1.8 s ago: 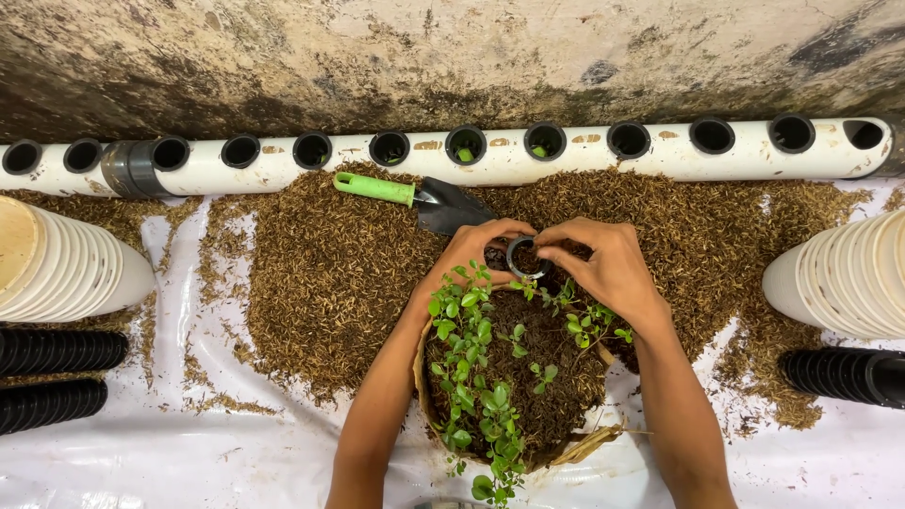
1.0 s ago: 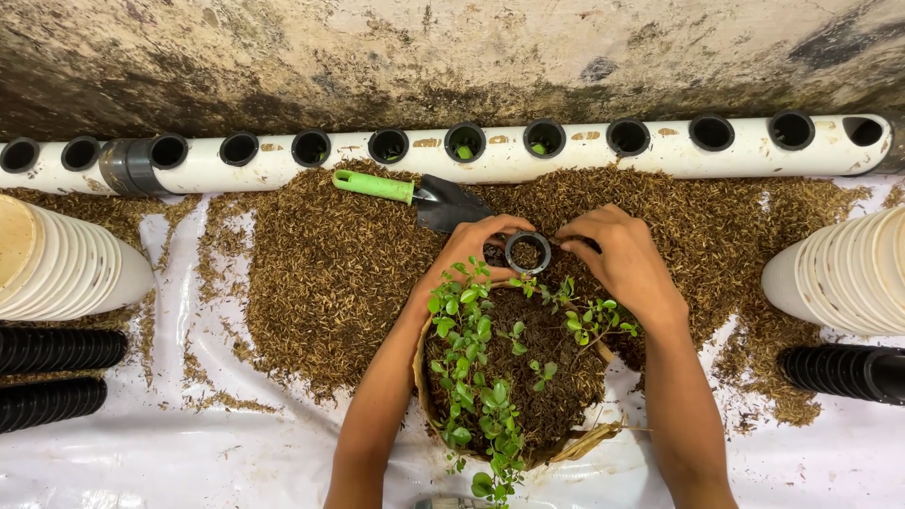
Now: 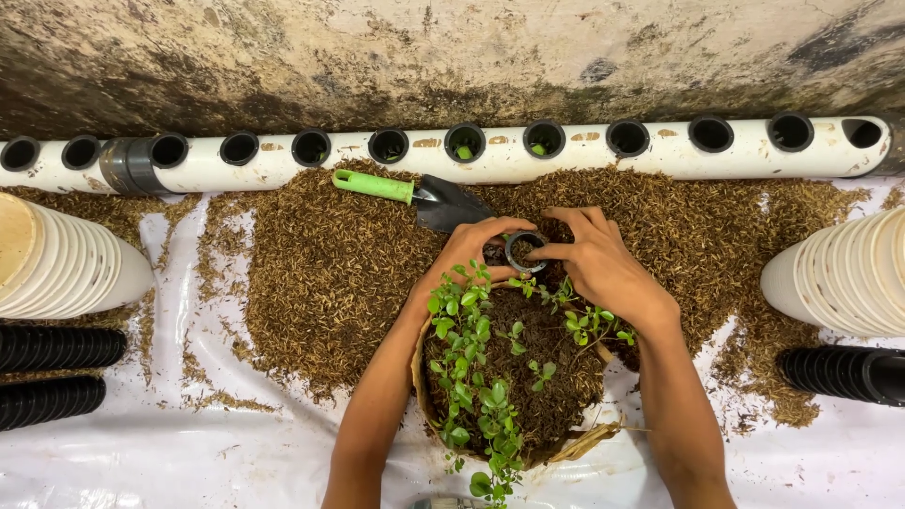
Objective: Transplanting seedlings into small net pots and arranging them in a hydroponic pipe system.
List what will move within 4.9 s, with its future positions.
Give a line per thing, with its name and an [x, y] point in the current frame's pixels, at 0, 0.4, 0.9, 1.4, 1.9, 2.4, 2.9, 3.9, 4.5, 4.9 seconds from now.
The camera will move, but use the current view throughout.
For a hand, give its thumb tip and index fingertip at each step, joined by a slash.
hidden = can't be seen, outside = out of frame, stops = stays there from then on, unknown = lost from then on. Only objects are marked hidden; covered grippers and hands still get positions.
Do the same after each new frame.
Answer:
small green seedling: [542, 375] [542, 375] [542, 375] [539, 369] [551, 359] [569, 228] [544, 222] [553, 195] [551, 217] [529, 190]
left hand: [528, 274]/[536, 222] [528, 272]/[532, 240] [523, 262]/[518, 249] [525, 264]/[520, 221] [523, 263]/[520, 219] [524, 266]/[530, 215] [523, 262]/[531, 244] [522, 262]/[526, 222] [525, 272]/[539, 237] [527, 267]/[538, 223]
right hand: [583, 266]/[540, 257] [580, 263]/[537, 254] [593, 240]/[599, 237] [556, 385]/[532, 349] [565, 361]/[545, 345] [576, 232]/[574, 223] [552, 237]/[549, 213] [565, 220]/[574, 161] [551, 228]/[551, 192] [564, 213]/[559, 188]

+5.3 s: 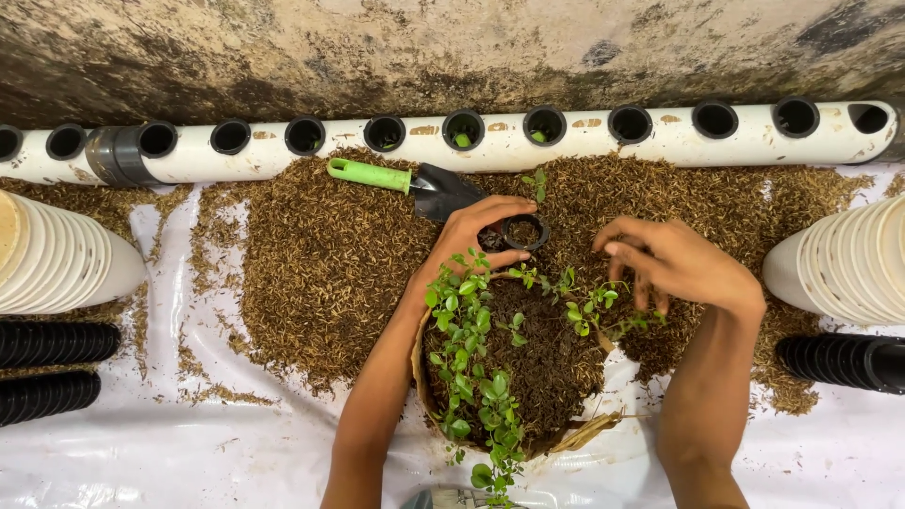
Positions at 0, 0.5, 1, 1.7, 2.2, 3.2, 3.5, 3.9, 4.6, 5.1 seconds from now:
small green seedling: [536, 184] [536, 184] [536, 184] [536, 184] [541, 205] [544, 207] [544, 208] [542, 203] stops
left hand: [527, 264]/[536, 209] [526, 253]/[532, 201] [524, 253]/[532, 201] [522, 255]/[534, 210] [524, 266]/[539, 229] [522, 255]/[527, 226] [525, 253]/[537, 220] [521, 247]/[536, 214] stops
right hand: [616, 253]/[598, 250] [555, 228]/[540, 206] [547, 251]/[523, 227] [540, 258]/[528, 235] [537, 228]/[541, 210] [543, 225]/[542, 201] [546, 226]/[555, 186] [542, 224]/[555, 191] [566, 224]/[535, 233] [568, 229]/[535, 232]

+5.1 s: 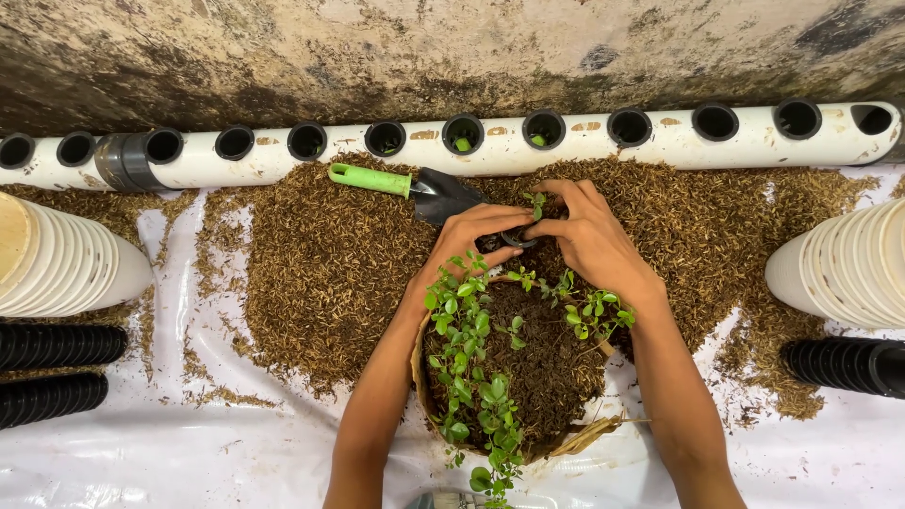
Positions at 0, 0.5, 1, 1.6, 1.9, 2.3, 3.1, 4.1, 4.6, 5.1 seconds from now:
right hand: [568, 231]/[535, 235] [608, 215]/[608, 195] [569, 221]/[561, 205] [551, 222]/[552, 201] [577, 230]/[574, 217] [555, 224]/[547, 212] [581, 226]/[547, 212] [563, 213]/[550, 199] [564, 236]/[533, 226] [569, 246]/[528, 237]

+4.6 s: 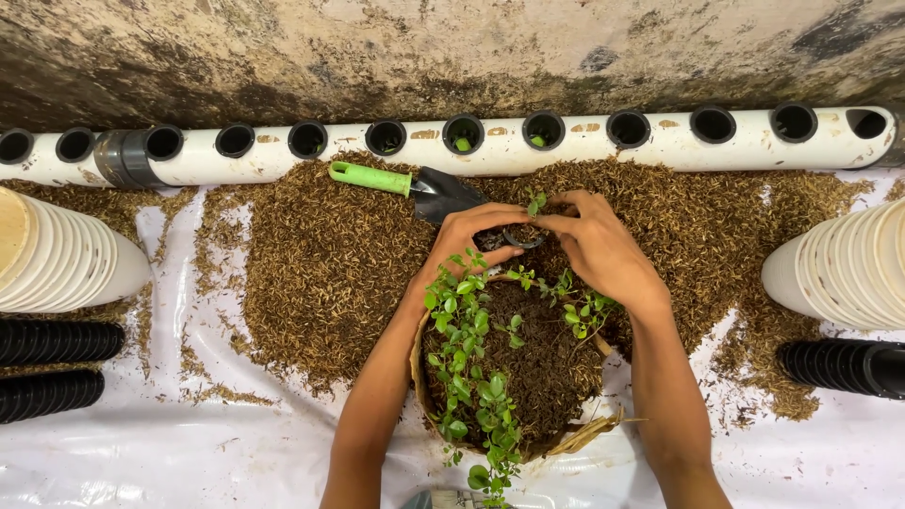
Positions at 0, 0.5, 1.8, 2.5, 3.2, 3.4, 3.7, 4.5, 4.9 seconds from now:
small green seedling: [536, 204] [537, 202] [525, 206] [518, 192] [525, 204] stops
right hand: [567, 236]/[536, 225] [572, 246]/[531, 236] [564, 222]/[548, 208] [545, 257]/[540, 207] [567, 251]/[562, 223] [575, 230]/[566, 216] [561, 218]/[544, 202] [559, 235]/[546, 221] [555, 235]/[545, 229]

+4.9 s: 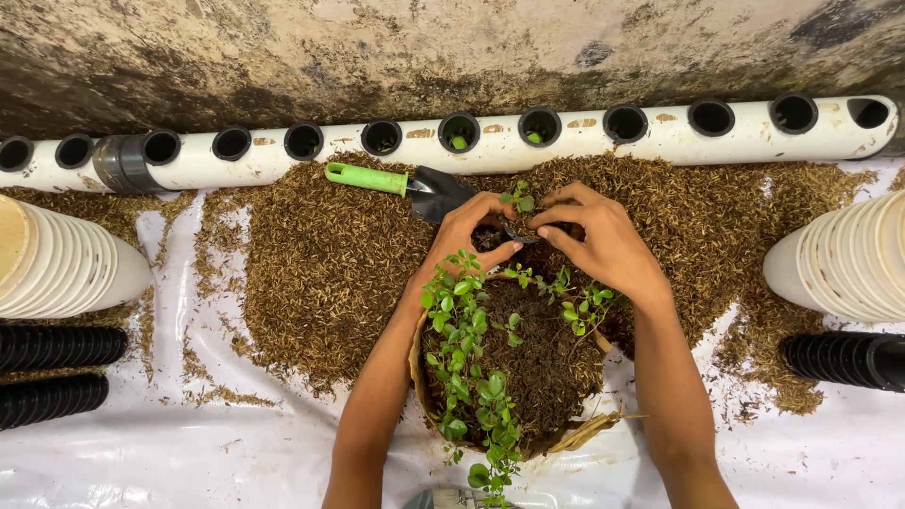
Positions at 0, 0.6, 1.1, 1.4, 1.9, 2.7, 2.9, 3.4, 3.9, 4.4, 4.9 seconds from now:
right hand: [549, 232]/[539, 226] [555, 226]/[539, 213] [561, 235]/[531, 230] [561, 234]/[527, 227] [576, 227]/[569, 208] [553, 229]/[535, 214] [554, 230]/[539, 220] [569, 226]/[548, 215] [573, 234]/[562, 222] [562, 228]/[540, 221] [561, 232]/[535, 225]

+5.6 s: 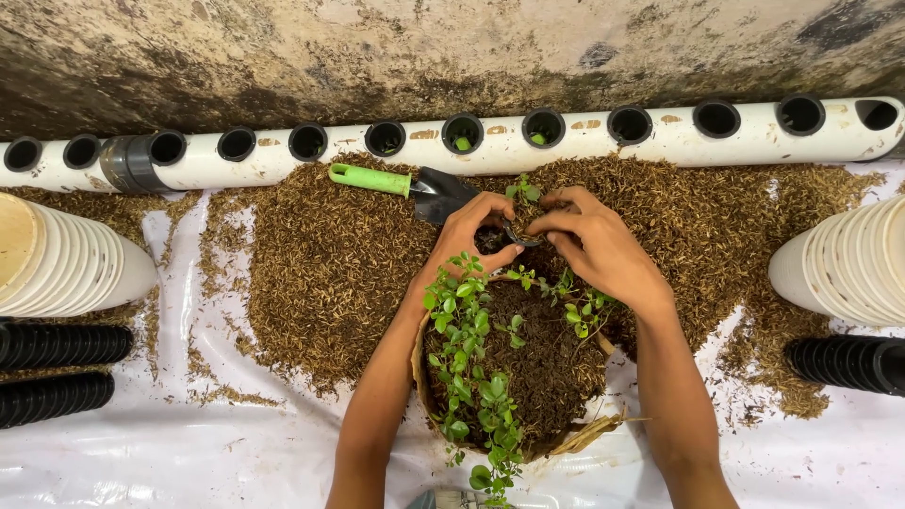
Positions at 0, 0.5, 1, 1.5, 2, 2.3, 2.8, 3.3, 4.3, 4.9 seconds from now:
small green seedling: [523, 189] [530, 192] [522, 179] [538, 174] [538, 185] [541, 185] [519, 188] [514, 199] [529, 196] [534, 190]
left hand: [518, 244]/[514, 218] [524, 249]/[515, 202] [521, 241]/[510, 193] [519, 233]/[517, 208] [523, 241]/[525, 204] [521, 239]/[520, 211] [519, 242]/[526, 202] [520, 246]/[521, 208] [518, 248]/[519, 203] [518, 243]/[521, 199]
right hand: [558, 239]/[534, 230] [541, 250]/[541, 205] [538, 245]/[521, 232] [549, 239]/[534, 221] [544, 243]/[528, 226] [550, 237]/[541, 217] [588, 213]/[575, 195] [572, 235]/[563, 228] [570, 233]/[529, 218] [571, 233]/[527, 225]

